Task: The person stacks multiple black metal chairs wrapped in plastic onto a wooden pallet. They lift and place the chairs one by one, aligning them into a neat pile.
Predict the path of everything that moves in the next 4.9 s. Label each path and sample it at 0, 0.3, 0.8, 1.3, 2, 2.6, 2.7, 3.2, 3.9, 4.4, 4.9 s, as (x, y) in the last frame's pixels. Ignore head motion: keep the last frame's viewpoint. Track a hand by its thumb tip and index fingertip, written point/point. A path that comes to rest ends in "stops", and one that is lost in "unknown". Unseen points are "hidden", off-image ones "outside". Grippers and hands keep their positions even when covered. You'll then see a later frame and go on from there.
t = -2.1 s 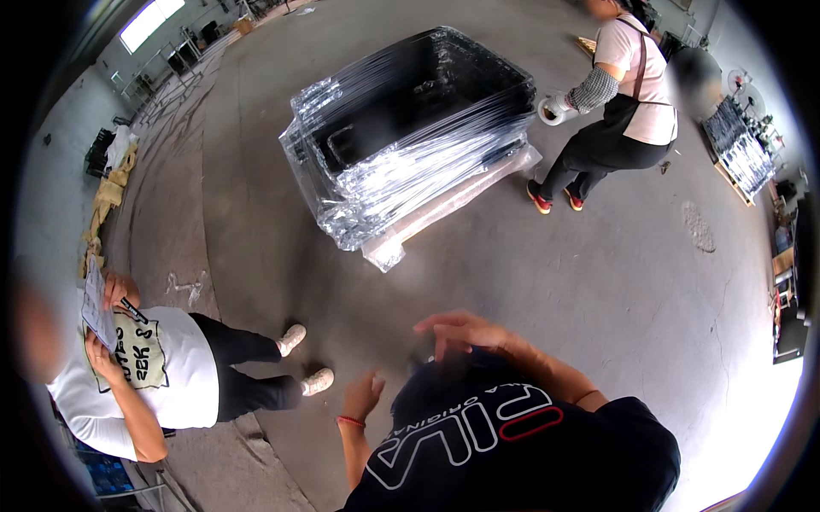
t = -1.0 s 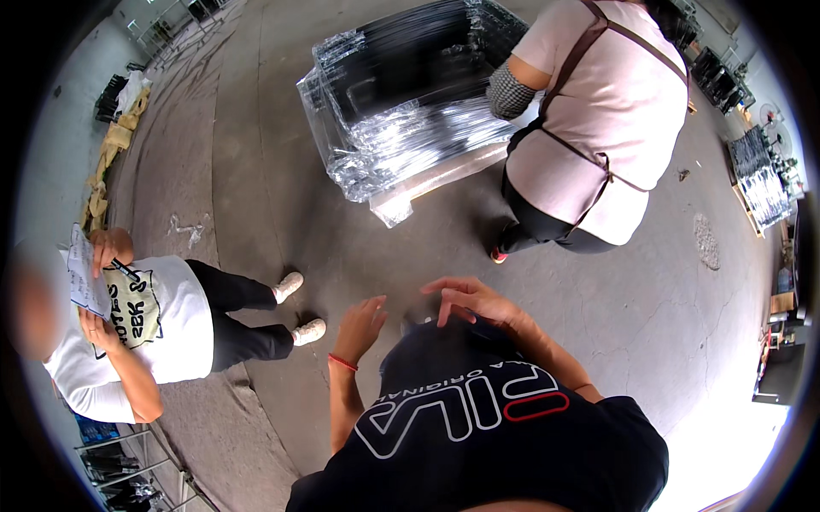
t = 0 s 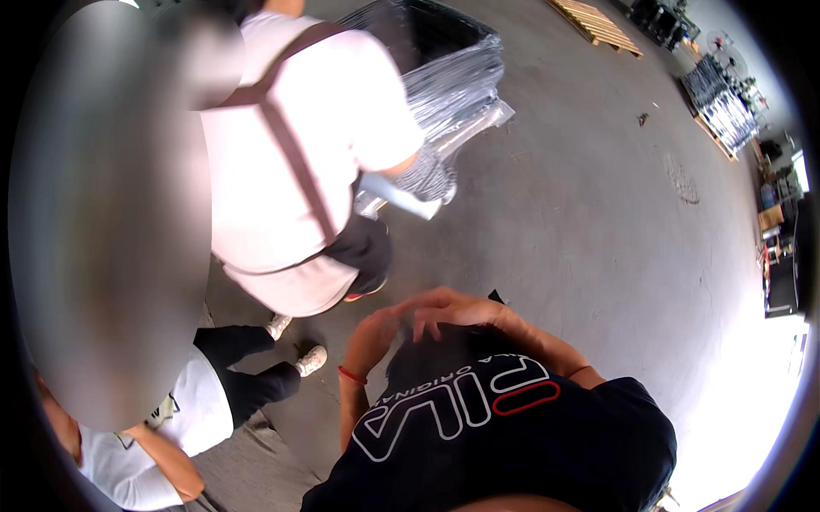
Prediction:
left hand: (397, 325)/(396, 311) (442, 283)/(444, 271) (536, 213)/(537, 206) (558, 125)/(559, 124) (566, 70)/(563, 70) (507, 55)/(498, 50) (494, 55)/(481, 48) (489, 53)/(471, 58) (472, 57)/(473, 73) (493, 49)/(487, 57) (521, 41)/(517, 45)
right hand: (419, 316)/(398, 315) (505, 266)/(485, 264) (604, 208)/(587, 205) (623, 135)/(612, 137) (627, 78)/(620, 80) (562, 47)/(556, 51) (552, 47)/(546, 50) (514, 38)/(508, 41) (477, 36)/(463, 32) (482, 41)/(469, 43) (478, 39)/(467, 43)

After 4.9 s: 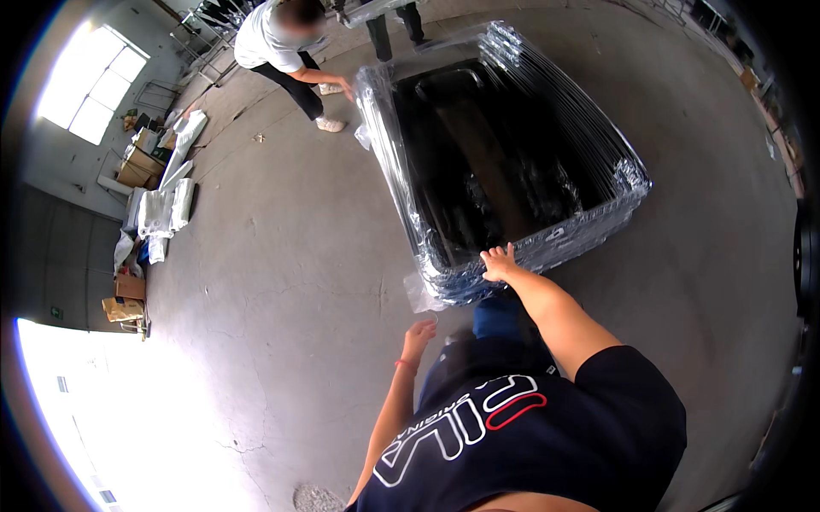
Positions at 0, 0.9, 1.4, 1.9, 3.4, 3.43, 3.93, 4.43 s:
left hand: (428, 327)/(431, 321) (487, 295)/(477, 272) (485, 296)/(478, 275) (480, 289)/(467, 276) (480, 294)/(468, 278) stops
right hand: (486, 275)/(484, 255) (528, 260)/(522, 249) (528, 260)/(522, 249) (531, 256)/(517, 252) (527, 256)/(522, 255) stops

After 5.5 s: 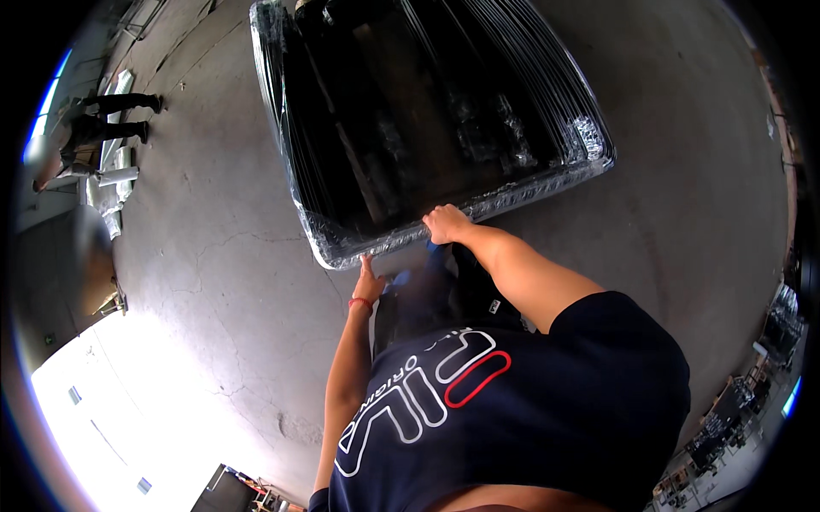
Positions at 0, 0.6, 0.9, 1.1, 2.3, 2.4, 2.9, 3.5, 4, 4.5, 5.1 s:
left hand: (382, 276)/(364, 252) (376, 272)/(367, 254) (376, 271)/(366, 254) (360, 268)/(356, 256) (309, 214)/(291, 216) (323, 212)/(302, 205) (346, 238)/(330, 225) (388, 267)/(371, 242) (380, 256)/(366, 235) stops
right hand: (436, 231)/(434, 225) (434, 230)/(435, 226) (437, 232)/(433, 224) (441, 234)/(429, 219) (445, 229)/(433, 220) (447, 229)/(434, 220) (446, 227)/(435, 219) (441, 234)/(427, 205) (454, 216)/(455, 201) stops

